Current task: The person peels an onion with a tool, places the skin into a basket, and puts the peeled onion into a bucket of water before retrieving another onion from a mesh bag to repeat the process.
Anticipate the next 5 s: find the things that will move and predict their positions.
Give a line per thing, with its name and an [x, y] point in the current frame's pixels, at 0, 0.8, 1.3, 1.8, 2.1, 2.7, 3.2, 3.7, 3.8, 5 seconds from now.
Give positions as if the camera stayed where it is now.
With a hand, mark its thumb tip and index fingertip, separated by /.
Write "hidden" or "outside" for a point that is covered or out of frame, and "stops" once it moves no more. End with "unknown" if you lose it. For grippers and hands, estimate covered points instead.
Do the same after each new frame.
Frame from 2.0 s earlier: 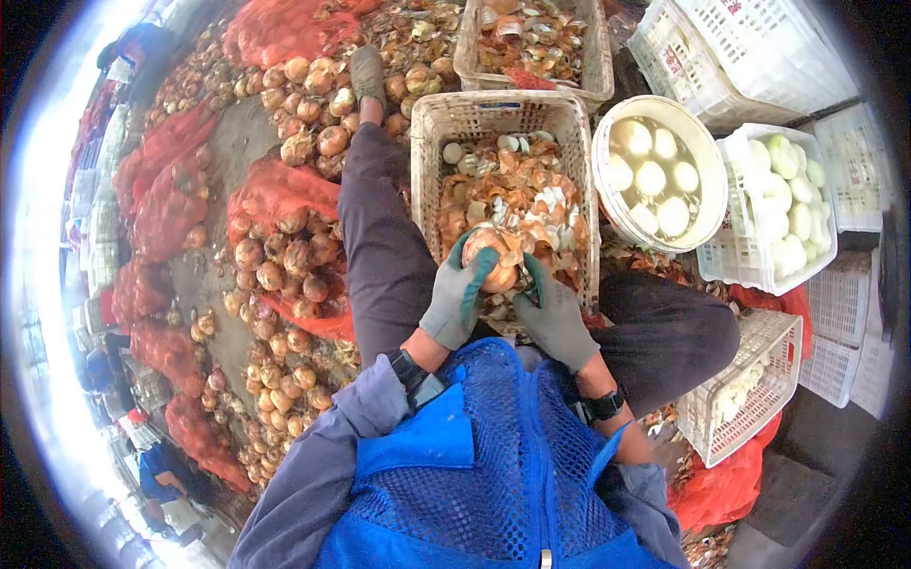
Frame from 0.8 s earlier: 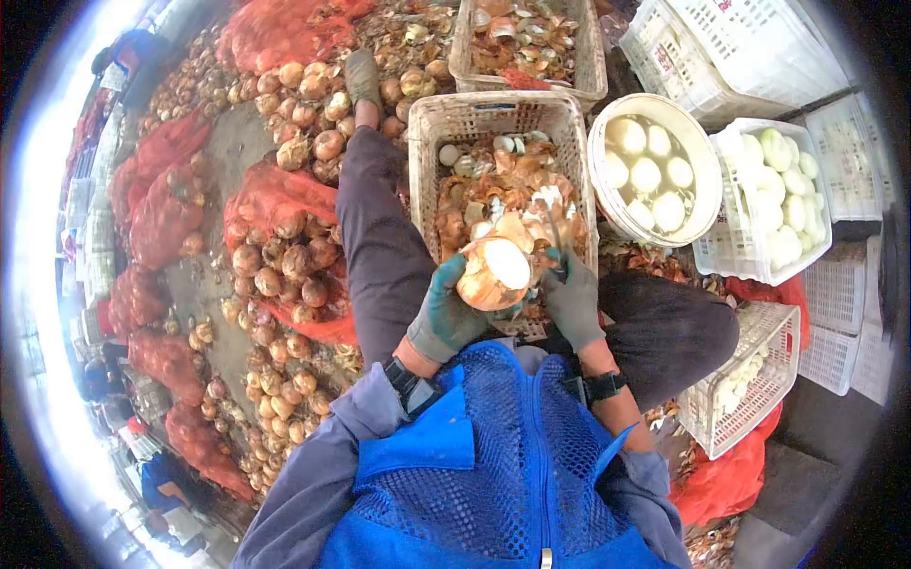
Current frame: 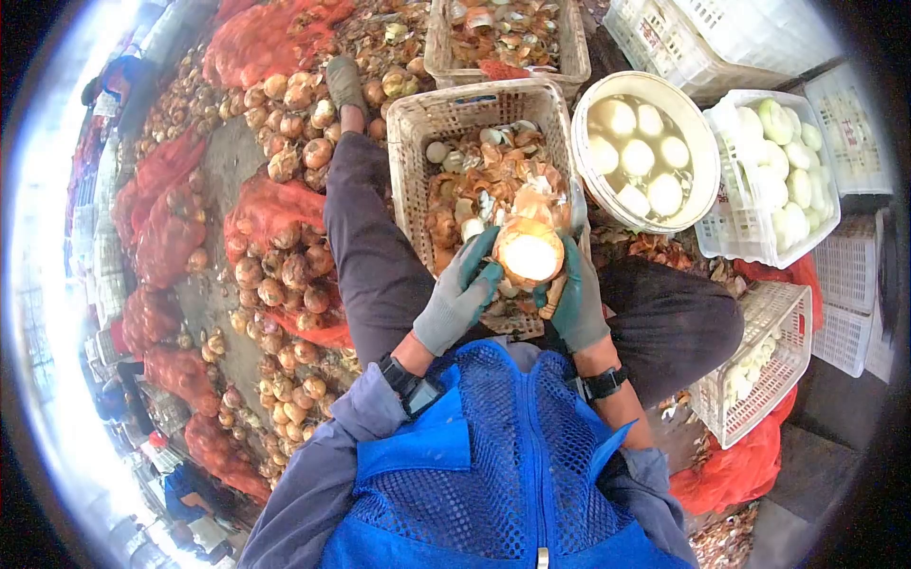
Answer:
onion: [528, 252] [485, 262] [476, 260] [484, 262] [483, 260] [482, 256] [483, 242] [475, 230] [478, 227] [472, 257]
small knife with wooden handle: [572, 253] [558, 257] [549, 279] [533, 279] [530, 278] [527, 277] [535, 281] hidden hidden [513, 256]
left hand: [499, 271]/[491, 232] [464, 258]/[486, 232] [451, 247]/[475, 229] [462, 251]/[481, 231] [465, 252]/[483, 234] [463, 241]/[491, 237] [508, 271]/[461, 206] [502, 243]/[466, 203] [501, 237]/[468, 206] [451, 241]/[477, 238]
right hand: [554, 249]/[546, 230] [561, 283]/[559, 261] [553, 303]/[550, 289] [545, 325]/[540, 302] [540, 324]/[532, 298] [526, 303]/[524, 284] [525, 296]/[524, 317] [522, 283]/[527, 277] [520, 285]/[523, 279] [517, 283]/[511, 291]

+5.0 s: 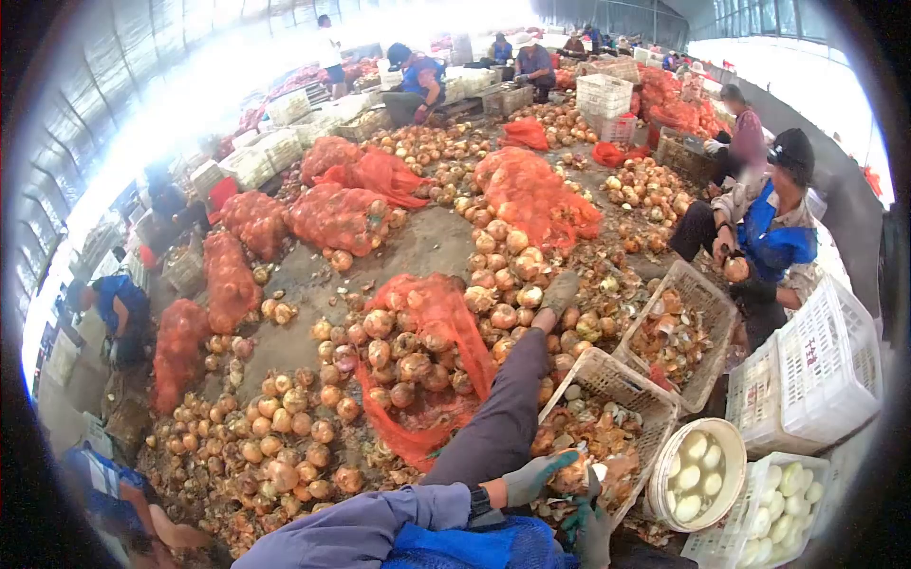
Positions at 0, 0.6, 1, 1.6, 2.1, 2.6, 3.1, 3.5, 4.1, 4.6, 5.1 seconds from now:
onion: [571, 472] [579, 486] [591, 487] [571, 483] [563, 490] [566, 497] [567, 490] [575, 483] [584, 499] [577, 490] [575, 486]
small knife with wooden handle: [592, 488] [616, 486] [629, 489] [593, 491] [582, 496] [590, 502] [661, 499] [607, 485] [623, 490] [618, 487] [600, 497]
left hand: [571, 455]/[580, 464] [583, 474]/[593, 481] [585, 477]/[591, 486] [576, 472]/[581, 471] [560, 508]/[577, 485] [568, 500]/[583, 483] [571, 472]/[584, 475] [573, 456]/[587, 465] [588, 483]/[592, 479] [586, 488]/[588, 471] [584, 489]/[584, 470]
right hand: [581, 504]/[572, 506] [609, 492]/[590, 499] [618, 502]/[601, 506] [588, 503]/[575, 517] [573, 511]/[564, 524] [582, 516]/[566, 528] [652, 509]/[630, 509] [594, 502]/[592, 499] [606, 502]/[604, 500] [597, 505]/[601, 496] [586, 508]/[604, 488]

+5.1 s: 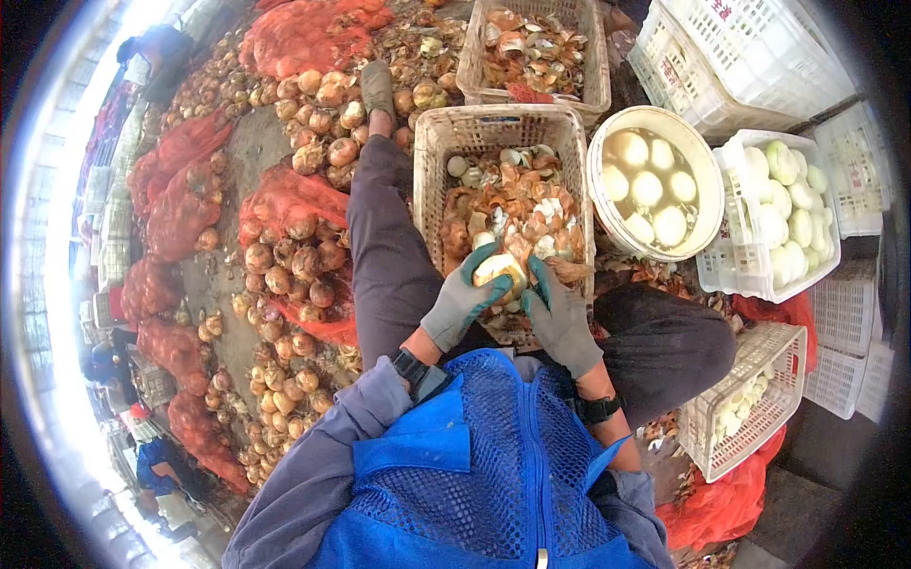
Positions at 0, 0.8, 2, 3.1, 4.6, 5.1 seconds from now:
onion: [500, 277] [502, 278] [515, 292] [520, 283] [517, 279] [505, 274]
small knife with wooden handle: [535, 276] [545, 254] [566, 248] [559, 261] [579, 250] [562, 252]
left hand: [508, 276]/[500, 250] [505, 277]/[501, 249] [514, 286]/[521, 269] [517, 276]/[509, 256] [502, 264]/[511, 254] [474, 252]/[505, 247]
right hand: [527, 299]/[533, 262] [544, 273]/[536, 263] [547, 273]/[549, 279] [543, 274]/[559, 260] [553, 262]/[548, 265] [545, 265]/[550, 263]

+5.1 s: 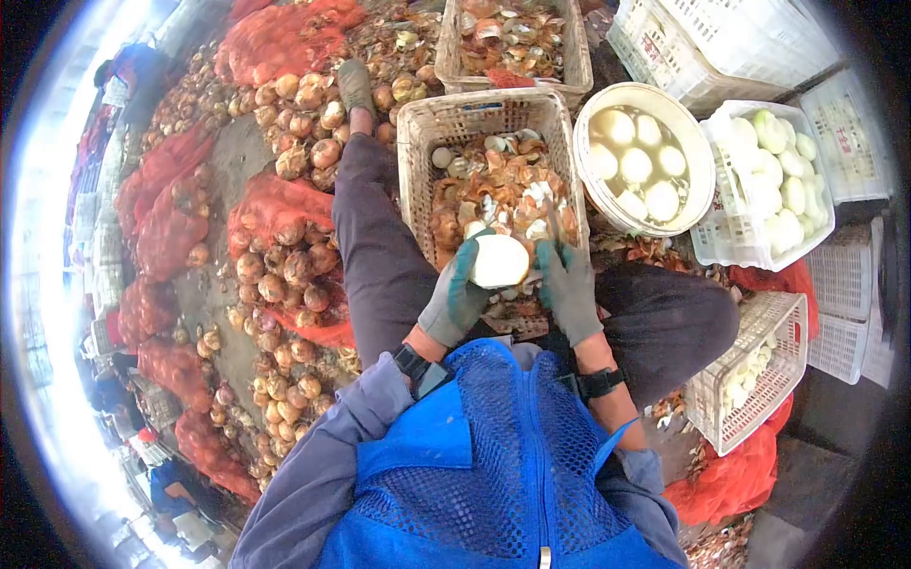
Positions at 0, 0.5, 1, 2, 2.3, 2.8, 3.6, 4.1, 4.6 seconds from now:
onion: [500, 262] [510, 275] [485, 271] [477, 258] [469, 230] [486, 246] [493, 256] [491, 260] [495, 265]
small knife with wooden handle: [555, 235] [559, 235] [521, 266] [516, 266] [512, 273] [515, 254] [521, 241] [517, 254] [526, 257]
left hand: [466, 241]/[497, 234] [494, 265]/[500, 244] [483, 268]/[476, 235] [475, 245]/[478, 230] [449, 216]/[467, 210] [462, 230]/[489, 225] [478, 240]/[495, 234] [484, 244]/[491, 233] [491, 249]/[496, 241]
right hand: [539, 249]/[544, 247] [541, 255]/[550, 250] [517, 298]/[521, 295] [519, 307]/[517, 296] [517, 301]/[518, 293] [514, 280]/[517, 250] [523, 273]/[523, 243] [517, 280]/[523, 237] [526, 270]/[531, 243]

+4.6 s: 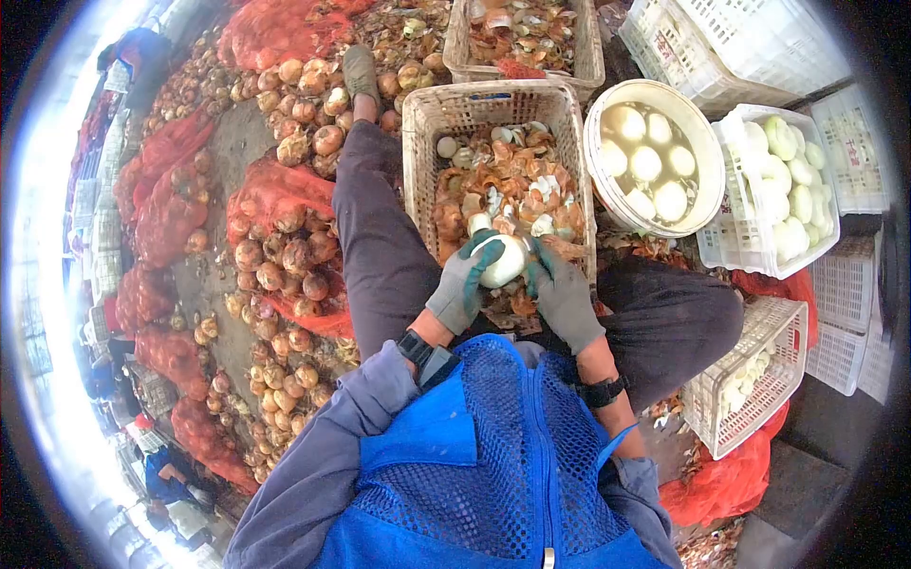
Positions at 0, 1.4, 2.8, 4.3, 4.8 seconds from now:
small knife with wooden handle: [532, 253] [557, 235] [525, 261] [558, 245] [575, 244]
left hand: [496, 244]/[502, 235] [486, 237]/[503, 232] [494, 249]/[487, 224] [494, 249]/[502, 233] [476, 238]/[503, 230]
right hand: [531, 267]/[537, 239] [537, 259]/[534, 268] [524, 294]/[532, 248] [542, 272]/[551, 270] [555, 257]/[549, 269]

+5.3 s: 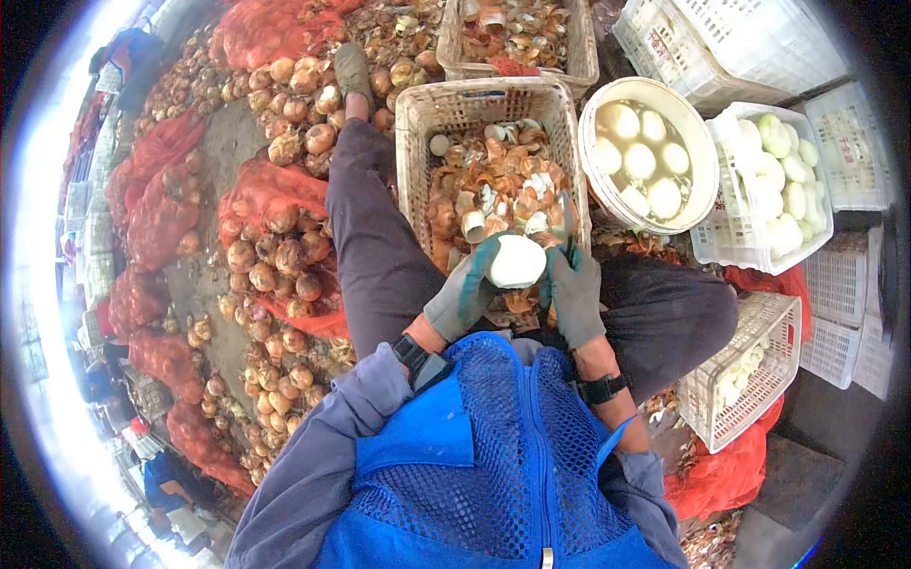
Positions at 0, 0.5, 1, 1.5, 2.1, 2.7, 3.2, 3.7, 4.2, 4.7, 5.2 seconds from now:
onion: [515, 262] [511, 266] [494, 254] [498, 260] [522, 261] [507, 256] [504, 248] [498, 245] [505, 251] [543, 269] [523, 256]
small knife with wooden handle: [569, 230] [572, 228] [569, 234] [573, 231] [580, 234] [607, 229] [543, 259] [546, 251] [564, 240] [583, 232] [578, 229]
left hand: [491, 241]/[516, 235] [508, 259]/[504, 235] [466, 235]/[499, 225] [471, 240]/[498, 224] [510, 246]/[509, 223] [473, 234]/[508, 225] [466, 230]/[503, 219] [458, 227]/[500, 218] [460, 230]/[511, 216] [552, 296]/[532, 218] [525, 250]/[509, 212]
right hand: [551, 247]/[546, 258] [554, 248]/[551, 260] [554, 255]/[561, 260] [550, 249]/[556, 251] [562, 243]/[548, 247] [583, 246]/[575, 248] [535, 278]/[549, 238] [541, 273]/[562, 226] [553, 265]/[561, 245] [573, 241]/[559, 239] [564, 257]/[553, 250]

